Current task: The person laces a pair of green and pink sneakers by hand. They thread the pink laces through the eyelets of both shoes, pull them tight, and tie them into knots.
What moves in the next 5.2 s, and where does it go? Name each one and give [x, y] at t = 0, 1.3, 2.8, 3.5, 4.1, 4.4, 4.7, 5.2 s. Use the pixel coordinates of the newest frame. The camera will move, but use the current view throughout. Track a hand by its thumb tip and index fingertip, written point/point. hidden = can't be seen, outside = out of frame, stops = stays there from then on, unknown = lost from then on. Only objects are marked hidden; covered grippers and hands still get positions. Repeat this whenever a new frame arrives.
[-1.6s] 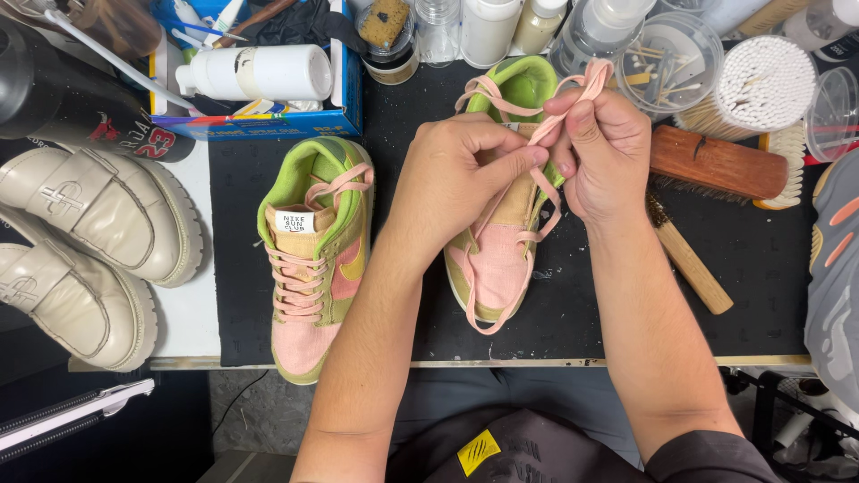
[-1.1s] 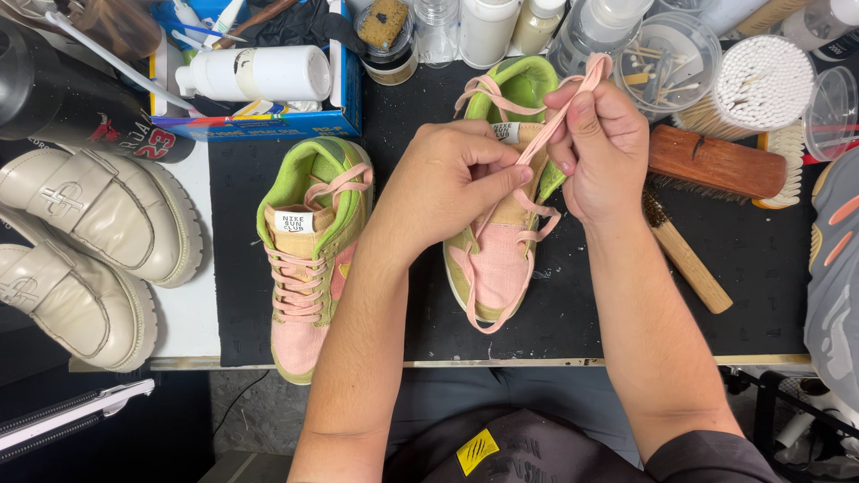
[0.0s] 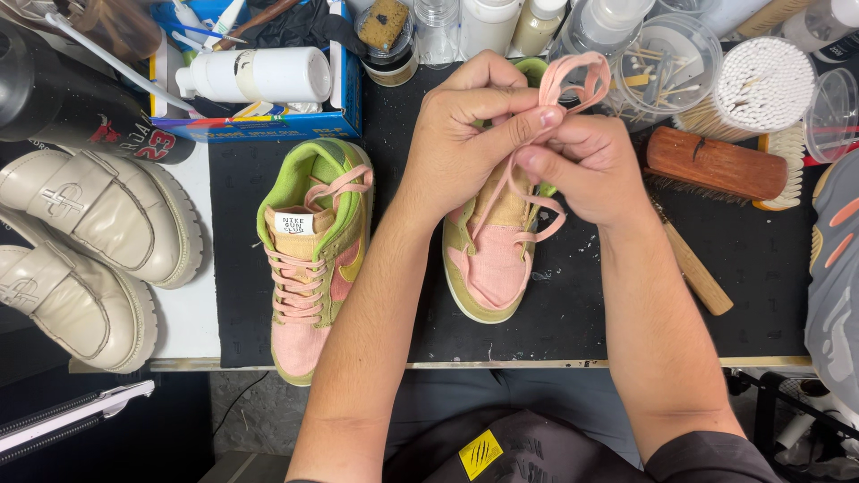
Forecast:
pink shoelace: [548, 113] [538, 128] [527, 137] [523, 138] [521, 140] [520, 140] [523, 137] [522, 130]
left hand: [552, 120]/[554, 96] [541, 164]/[511, 160] [479, 272]/[487, 256] [460, 253]/[457, 242] [454, 246]/[444, 236] [456, 247]/[452, 239] [464, 254]/[454, 241] [510, 267]/[495, 250]
right hand: [527, 157]/[520, 148] [552, 119]/[546, 108] [501, 187]/[506, 173] [492, 178]/[498, 162] [494, 168]/[502, 157] [505, 155]/[510, 148] [512, 149]/[513, 143] [511, 181]/[502, 154]

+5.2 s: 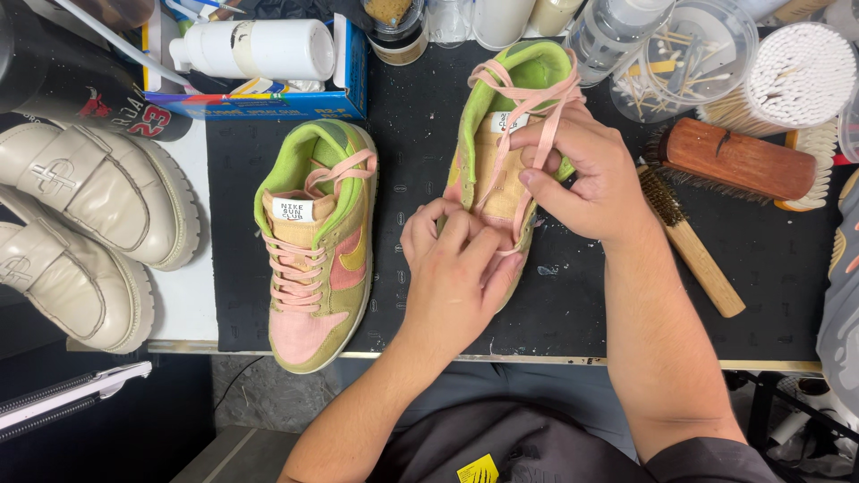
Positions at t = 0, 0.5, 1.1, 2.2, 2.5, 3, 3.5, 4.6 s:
pink shoelace: [540, 118] [539, 116] [540, 114] [548, 107] [542, 106] [542, 107] [533, 101] [533, 98]
left hand: [518, 263]/[504, 245] [525, 254]/[505, 249] [510, 257]/[515, 244] [518, 246]/[519, 215] [534, 268]/[533, 226] [536, 192]/[516, 165] [531, 173]/[512, 166] [525, 140]/[505, 93]
right hand: [524, 172]/[517, 143] [506, 175]/[513, 151] [512, 177]/[513, 159] [527, 138]/[540, 128] [529, 128]/[556, 112] [524, 137]/[549, 120] [525, 239]/[574, 162] [521, 246]/[526, 229]

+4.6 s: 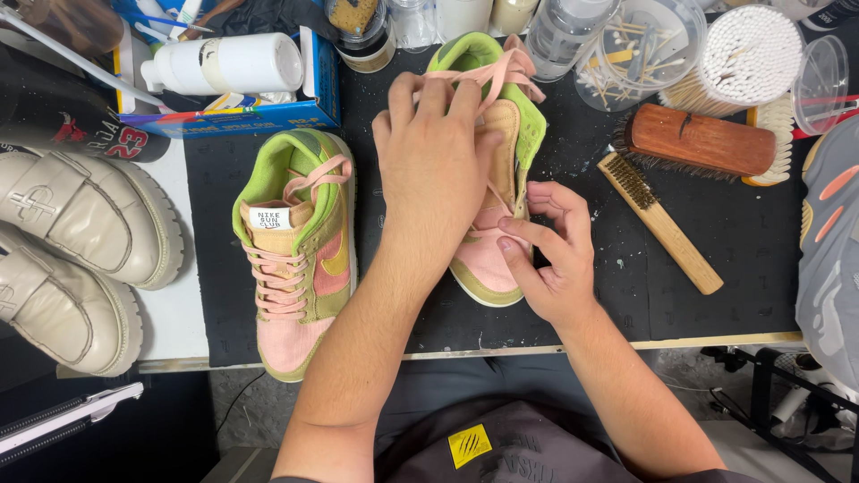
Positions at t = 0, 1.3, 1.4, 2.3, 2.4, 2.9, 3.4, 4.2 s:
pink shoelace: [499, 94] [497, 122] [496, 113] [492, 108] [495, 106] [504, 90] [591, 133] [614, 188]
left hand: [496, 136]/[471, 91] [516, 100]/[515, 72] [508, 87]/[507, 64] [504, 65]/[511, 53] [498, 70]/[500, 57] [517, 97]/[521, 59] [512, 157]/[505, 75] [463, 183]/[449, 161]
right hand: [502, 240]/[504, 223] [500, 245]/[525, 199] [492, 262]/[532, 192] [493, 250]/[555, 182] [494, 259]/[556, 187] [474, 194]/[488, 160] [749, 184]/[713, 193] outside

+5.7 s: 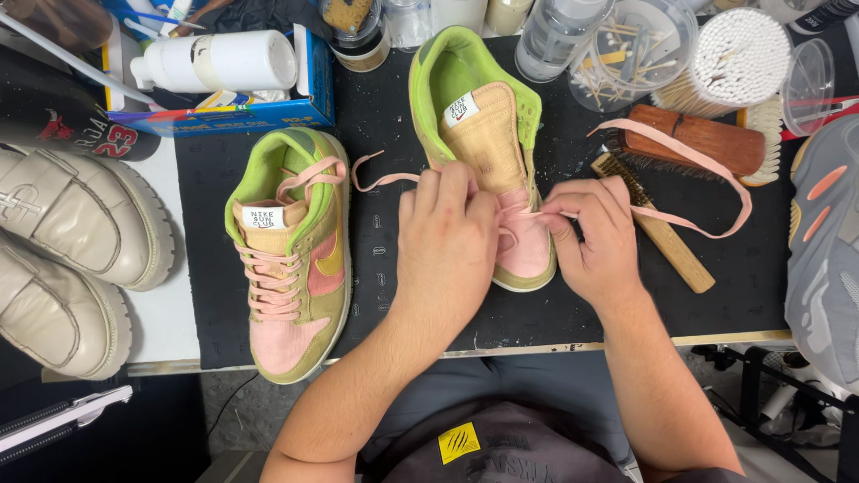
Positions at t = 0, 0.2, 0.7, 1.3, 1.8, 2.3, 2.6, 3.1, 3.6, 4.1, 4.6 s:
pink shoelace: [577, 212] [568, 212] [536, 219] [520, 238] [512, 232] [506, 232] [505, 232] [507, 229] [507, 230] [502, 224] [522, 213]
left hand: [499, 231]/[489, 209] [496, 236]/[484, 211] [423, 219]/[422, 186] [409, 185]/[397, 164] [436, 217]/[426, 206] [469, 237]/[448, 230] [477, 228]/[455, 220] [477, 221]/[467, 211] [476, 223]/[482, 182] [477, 220]/[478, 198] [485, 217]/[486, 199]
right hand: [538, 214]/[550, 208] [540, 209]/[551, 206] [501, 252]/[512, 237] [535, 386]/[535, 376] [510, 240]/[499, 219] [514, 223]/[508, 212] [505, 227]/[496, 213] [505, 223]/[498, 211] [504, 225]/[496, 212] [504, 214]/[494, 203] [534, 190]/[533, 193]

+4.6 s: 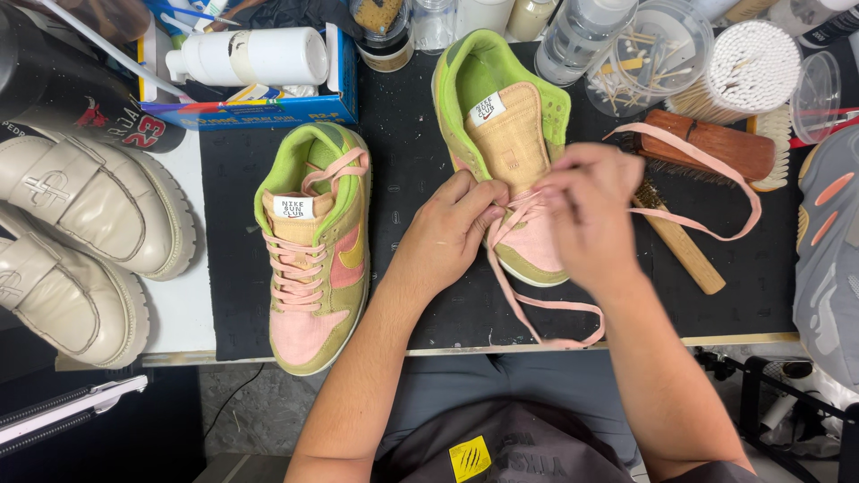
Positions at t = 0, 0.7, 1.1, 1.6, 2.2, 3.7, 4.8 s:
pink shoelace: [540, 208] [640, 224] [572, 220] [561, 186] [566, 190] [613, 178] [604, 179]
left hand: [504, 211]/[506, 193] [496, 210]/[500, 202] [508, 253]/[513, 209] [499, 239]/[490, 227] [483, 221]/[478, 214] [514, 209]/[496, 210] [548, 90]/[540, 60]
right hand: [551, 187]/[550, 190] [764, 205]/[772, 207] [572, 228]/[577, 208] [573, 177]/[577, 168] [567, 177]/[583, 176] [692, 161]/[676, 166] [582, 169]/[590, 166]

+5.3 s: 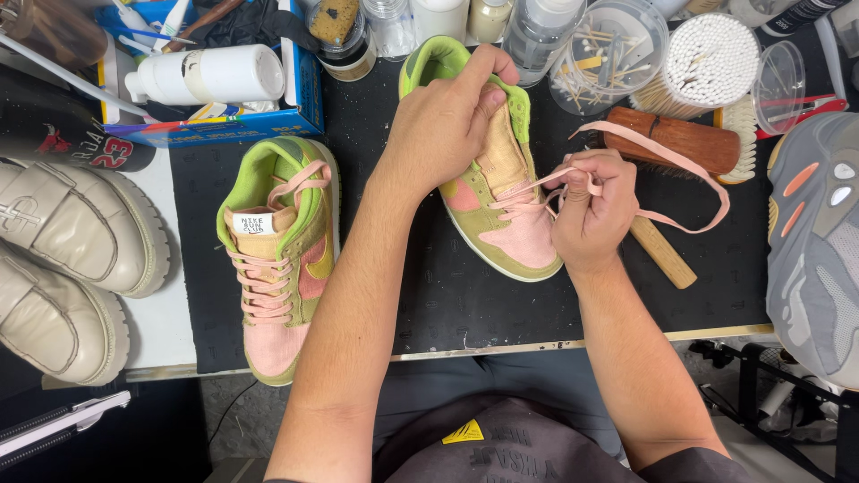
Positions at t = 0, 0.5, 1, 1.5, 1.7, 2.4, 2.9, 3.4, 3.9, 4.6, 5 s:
pink shoelace: [577, 174] [577, 172] [523, 203] [446, 214] [479, 209] [525, 197] [549, 199] [545, 202] [549, 226] [555, 222] [546, 212]
left hand: [502, 92]/[504, 71] [522, 166]/[506, 144] [366, 181]/[393, 176] [123, 228]/[62, 215] [293, 222]/[235, 187] [513, 209]/[519, 159] [483, 213]/[496, 176] [489, 219]/[499, 183] [506, 246]/[503, 235] [485, 227]/[492, 210] [524, 229]/[525, 200]
right hand: [573, 167]/[581, 166] [565, 162]/[580, 161] [563, 185]/[597, 165] [535, 213]/[547, 201] [538, 216]/[537, 201] [525, 208]/[531, 192] [573, 199]/[585, 183] [606, 154]/[618, 129] [595, 146]/[599, 126] [599, 147]/[610, 147] [552, 222]/[562, 218]

